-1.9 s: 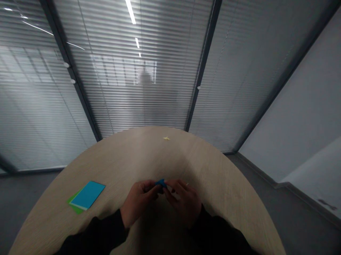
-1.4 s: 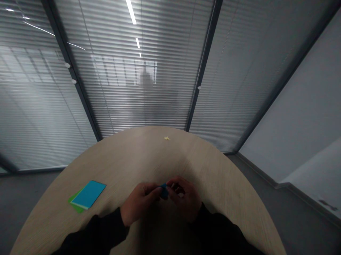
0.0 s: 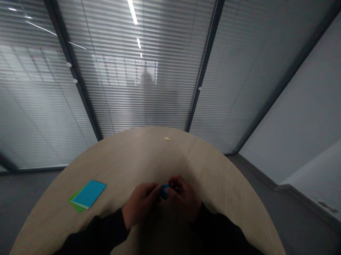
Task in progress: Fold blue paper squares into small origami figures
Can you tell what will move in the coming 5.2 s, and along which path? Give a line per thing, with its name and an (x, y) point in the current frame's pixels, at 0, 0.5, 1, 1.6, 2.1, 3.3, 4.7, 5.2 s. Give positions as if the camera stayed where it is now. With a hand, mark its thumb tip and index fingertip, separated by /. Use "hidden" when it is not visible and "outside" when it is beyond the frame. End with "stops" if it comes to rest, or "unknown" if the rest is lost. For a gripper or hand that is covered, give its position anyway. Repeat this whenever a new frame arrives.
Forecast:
right hand: (167, 190)/(168, 186) (166, 190)/(169, 193) (167, 190)/(168, 192) (167, 188)/(167, 192) (167, 190)/(167, 193) (162, 195)/(164, 197) (166, 195)/(169, 197) (165, 193)/(166, 194)

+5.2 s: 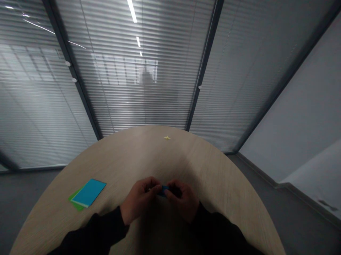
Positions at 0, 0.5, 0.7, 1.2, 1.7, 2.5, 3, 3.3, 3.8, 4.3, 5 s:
small folded blue paper: (163, 190) (164, 185) (165, 182) (166, 180) (165, 181) (167, 182) (165, 181) (165, 182) (166, 182) (164, 184) (163, 185)
left hand: (163, 186)/(161, 191) (162, 187)/(162, 183) (162, 186)/(161, 185) (162, 187)/(162, 186) (163, 187)/(161, 188) (166, 187)/(165, 189) (165, 186)/(163, 192) (163, 187)/(162, 193) (164, 187)/(162, 193) (162, 186)/(161, 190) (163, 184)/(164, 186)
right hand: (164, 191)/(166, 193) (167, 186)/(167, 187) (167, 188)/(166, 187) (167, 186)/(167, 187) (167, 184)/(169, 184) (169, 184)/(173, 187) (166, 187)/(172, 182) (166, 186)/(177, 183) (166, 186)/(177, 186) (166, 187)/(167, 183) (168, 184)/(166, 183)

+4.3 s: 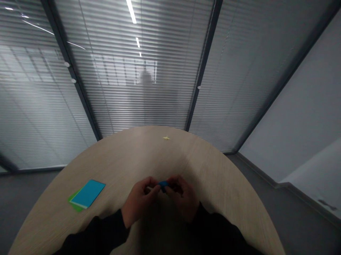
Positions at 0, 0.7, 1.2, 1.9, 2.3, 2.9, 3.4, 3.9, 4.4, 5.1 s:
right hand: (166, 187)/(167, 183) (167, 185)/(166, 183) (167, 185)/(164, 185) (166, 189)/(162, 185) (166, 190)/(160, 188) (166, 191)/(159, 188) (162, 187)/(162, 191) (163, 186)/(161, 191) (163, 187)/(164, 192) (162, 192)/(165, 194)

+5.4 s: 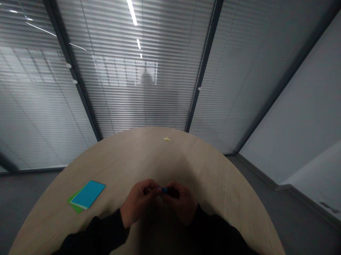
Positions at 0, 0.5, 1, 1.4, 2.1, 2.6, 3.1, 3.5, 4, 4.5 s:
right hand: (160, 194)/(163, 195) (166, 190)/(164, 188) (165, 192)/(165, 186) (166, 189)/(166, 189) (166, 186)/(170, 186) (166, 187)/(171, 180) (165, 189)/(168, 180) (165, 189)/(167, 183) stops

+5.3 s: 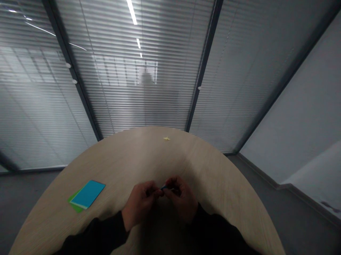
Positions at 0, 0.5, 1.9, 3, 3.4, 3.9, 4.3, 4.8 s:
left hand: (161, 190)/(159, 198) (163, 190)/(163, 191) (160, 185)/(161, 191) (161, 185)/(166, 187) stops
right hand: (164, 189)/(167, 186) (167, 186)/(174, 185) (169, 187)/(171, 185) (167, 187)/(164, 187) (166, 188)/(164, 189) stops

